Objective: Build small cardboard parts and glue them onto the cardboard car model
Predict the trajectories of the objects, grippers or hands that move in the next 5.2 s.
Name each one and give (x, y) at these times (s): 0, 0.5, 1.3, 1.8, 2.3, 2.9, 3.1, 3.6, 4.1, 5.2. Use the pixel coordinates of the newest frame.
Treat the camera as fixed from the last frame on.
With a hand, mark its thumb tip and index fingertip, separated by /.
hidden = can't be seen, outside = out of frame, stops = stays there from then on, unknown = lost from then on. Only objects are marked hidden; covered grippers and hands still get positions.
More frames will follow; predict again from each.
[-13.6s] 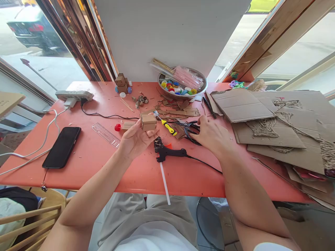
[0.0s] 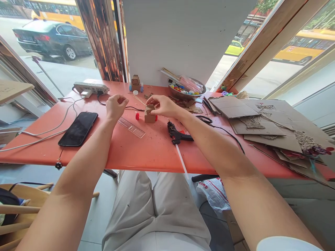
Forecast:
small cardboard box: (150, 109) (150, 109) (149, 103) (150, 102) (150, 108) (149, 110) (149, 109) (149, 108) (149, 108) (147, 105)
left hand: (126, 101)/(125, 102) (127, 101)/(125, 103) (125, 98)/(127, 99) (127, 96)/(126, 100) (128, 99)/(132, 99) (133, 102)/(129, 102) (132, 101)/(128, 101) (127, 99)/(126, 101) (129, 101)/(127, 101) (148, 105)/(143, 96)
right hand: (149, 114)/(146, 107) (145, 108)/(146, 104) (144, 102)/(147, 97) (146, 102)/(148, 94) (148, 112)/(139, 102) (151, 112)/(141, 103) (150, 113)/(141, 103) (150, 114)/(143, 101) (149, 113)/(143, 102) (147, 108)/(136, 100)

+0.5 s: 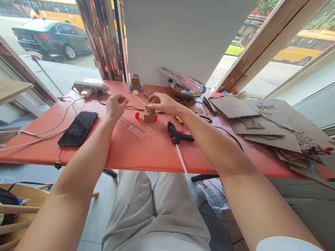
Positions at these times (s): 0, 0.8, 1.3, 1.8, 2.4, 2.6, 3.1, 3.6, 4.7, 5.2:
small cardboard box: (150, 109) (149, 103) (150, 102) (150, 108) (149, 109) (149, 109) (149, 108) (149, 108) (147, 104) (144, 102)
left hand: (127, 101)/(125, 102) (125, 97)/(127, 99) (127, 96)/(126, 100) (128, 99)/(132, 98) (133, 101)/(129, 101) (131, 101)/(128, 101) (127, 99)/(126, 101) (129, 100)/(127, 101) (148, 105)/(143, 96) (145, 108)/(139, 95)
right hand: (145, 108)/(146, 104) (145, 102)/(147, 97) (146, 102)/(148, 93) (148, 112)/(139, 101) (151, 112)/(141, 103) (150, 113)/(141, 103) (150, 114)/(143, 101) (149, 113)/(143, 101) (147, 107)/(136, 99) (148, 100)/(148, 91)

